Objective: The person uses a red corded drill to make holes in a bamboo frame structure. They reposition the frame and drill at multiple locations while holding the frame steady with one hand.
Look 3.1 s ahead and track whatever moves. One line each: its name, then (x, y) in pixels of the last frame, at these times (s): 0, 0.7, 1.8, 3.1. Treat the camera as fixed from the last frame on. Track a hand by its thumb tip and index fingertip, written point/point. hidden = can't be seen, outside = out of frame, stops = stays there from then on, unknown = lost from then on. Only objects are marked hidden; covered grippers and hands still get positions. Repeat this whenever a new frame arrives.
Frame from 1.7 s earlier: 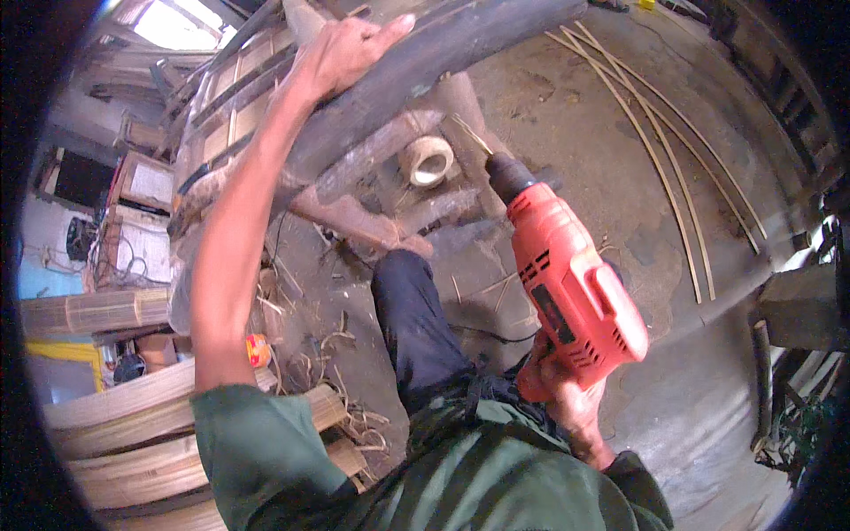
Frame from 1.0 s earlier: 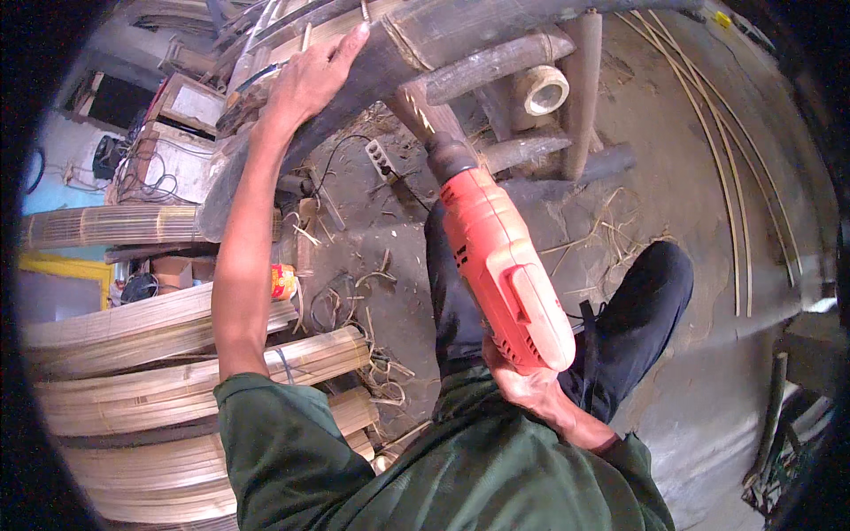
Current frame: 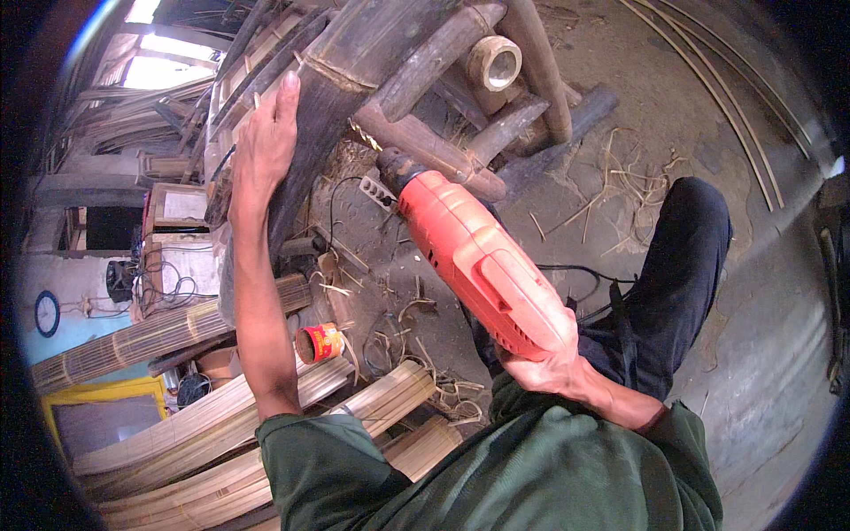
red corded drill: (471, 258) (479, 266) (469, 270) (569, 272)
left hand: (292, 77)/(282, 87) (295, 78)/(283, 96) (295, 79)/(288, 95) (295, 82)/(294, 105)
right hand: (499, 349)/(496, 295) (487, 373)/(488, 321) (476, 371)/(484, 300) (562, 361)/(564, 321)

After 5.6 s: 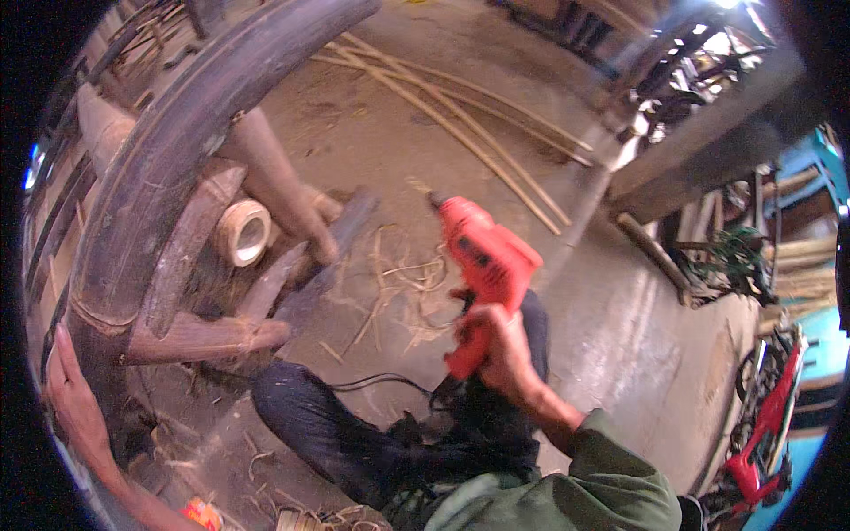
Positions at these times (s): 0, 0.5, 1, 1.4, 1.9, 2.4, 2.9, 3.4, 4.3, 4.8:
red corded drill: (487, 260) (462, 271) (540, 376) (613, 245) hidden hidden hidden hidden hidden hidden
left hand: (60, 344)/(54, 331) (77, 419)/(73, 402) (159, 402)/(125, 373) outside outside outside unknown
right hand: (472, 313)/(457, 294) (474, 307)/(455, 301) (532, 390)/(519, 398) (624, 319)/(587, 310) unknown

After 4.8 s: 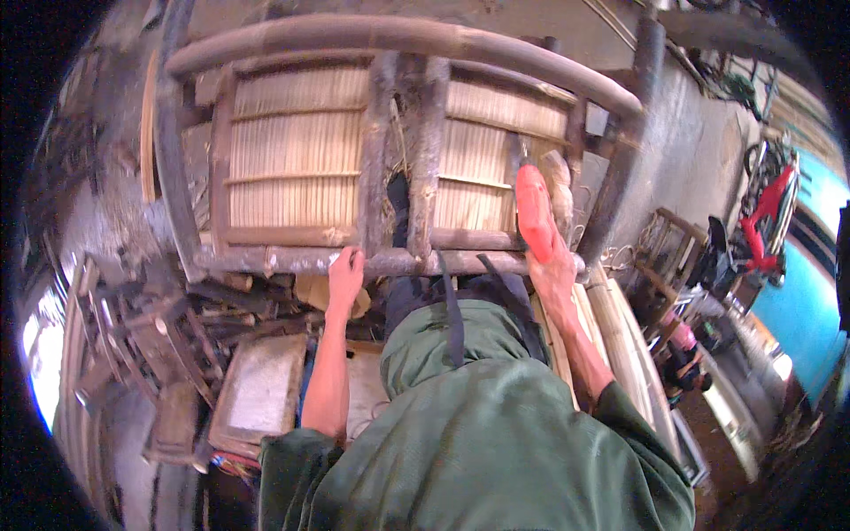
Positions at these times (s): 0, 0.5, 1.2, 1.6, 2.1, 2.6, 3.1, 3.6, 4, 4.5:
red corded drill: (534, 210) (485, 169) (489, 176) stops
knobby wooden mallet: (559, 192) (559, 192) (581, 184) (551, 332) (436, 340) (430, 321) (415, 318) (412, 305) (430, 330) (424, 304)
left hand: (358, 253)/(356, 252) (352, 281)/(350, 279) (391, 220)/(385, 218) (433, 153)/(410, 147) (429, 138)/(408, 133) (433, 138)/(411, 135) (426, 151)/(405, 147) (392, 188)/(376, 182) (431, 162)/(422, 165) (429, 166)/(424, 165)
right hand: (533, 248)/(549, 220) (485, 207)/(497, 179) (568, 218)/(591, 212) (518, 355)/(535, 354) (423, 340)/(417, 344) (416, 311)/(409, 317) (409, 314)/(398, 319) (405, 292)/(398, 299) (421, 322)/(412, 328) (416, 290)/(406, 297)

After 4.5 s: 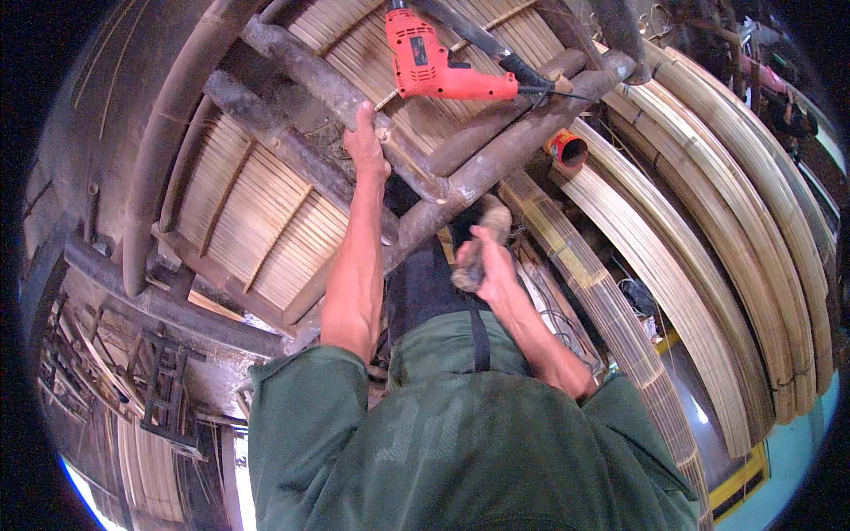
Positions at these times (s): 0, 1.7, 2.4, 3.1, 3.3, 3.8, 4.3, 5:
red corded drill: (420, 57) (420, 57) (420, 57) (420, 57) (420, 57) (411, 57) (524, 241) (532, 252)
knobby wooden mallet: (483, 242) outside outside outside outside (498, 8) stops
left hand: (366, 105)/(367, 105) (433, 144)/(407, 164) (438, 150)/(407, 169) (424, 150)/(392, 163) (427, 170)/(400, 174) (392, 194)/(396, 189) (470, 207)/(515, 187) (481, 227)/(513, 203)
right hand: (469, 228)/(466, 241) outside outside (543, 30)/outside (521, 44)/(518, 2) (479, 107)/(458, 52) (604, 283)/(585, 222) (581, 272)/(548, 214)

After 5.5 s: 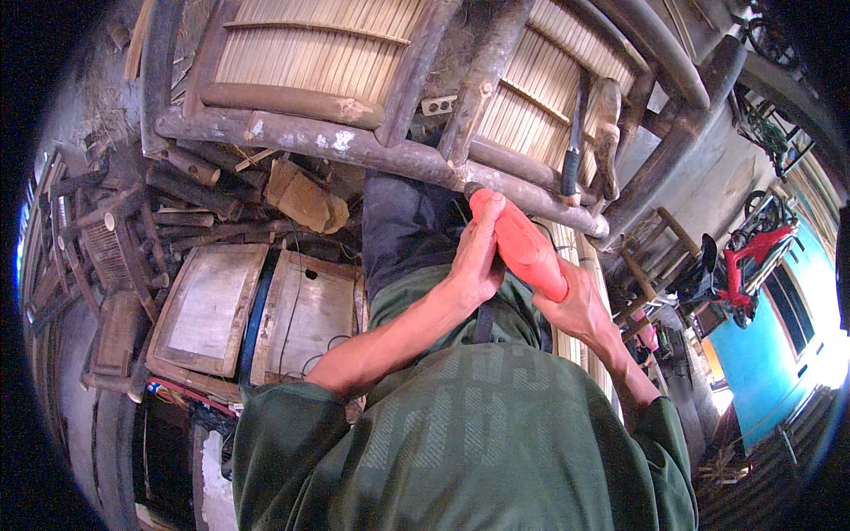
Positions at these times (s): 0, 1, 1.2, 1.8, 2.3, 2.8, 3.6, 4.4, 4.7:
red corded drill: (519, 242) (518, 239) (518, 233) (504, 241) (486, 234) (501, 256) (443, 219) (439, 216) (435, 211)
left hand: (492, 198)/(514, 208) (485, 194)/(515, 207) (479, 189)/(510, 203) (473, 193)/(499, 207) (460, 186)/(487, 201) (468, 200)/(500, 218) (406, 174)/(446, 188) (402, 171)/(442, 184) (397, 169)/(435, 181)
right hand: (541, 293)/(539, 258) (543, 288)/(545, 262) (541, 282)/(536, 241) (521, 286)/(522, 241) (502, 277)/(508, 235) (518, 309)/(523, 253) (480, 272)/(482, 244) (476, 269)/(475, 233) (474, 264)/(462, 207)

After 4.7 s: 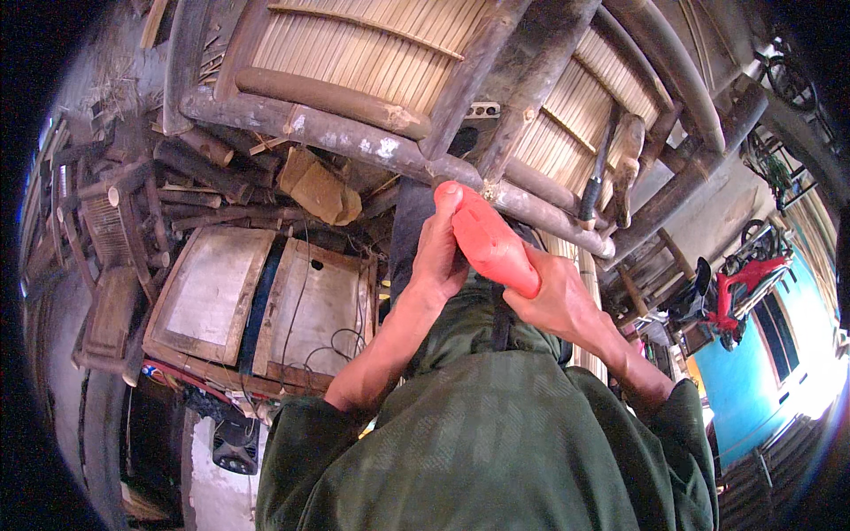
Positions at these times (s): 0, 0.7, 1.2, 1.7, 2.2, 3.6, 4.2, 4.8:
red corded drill: (486, 238) (458, 241) (469, 241) (564, 245) (581, 252) (223, 204) (181, 152) (185, 146)
left hand: (447, 189)/(479, 203) (426, 190)/(459, 200) (436, 192)/(471, 207) (395, 211)/(405, 211) (383, 255)/(380, 260) (241, 272)/(246, 268) (187, 233)/(195, 232) (121, 138)/(129, 138)
right hand: (514, 288)/(506, 235) (483, 283)/(488, 222) (495, 296)/(494, 239) (567, 313)/(571, 282) (573, 301)/(574, 280) (250, 262)/(264, 227) (190, 211)/(208, 182) (175, 209)/(196, 182)

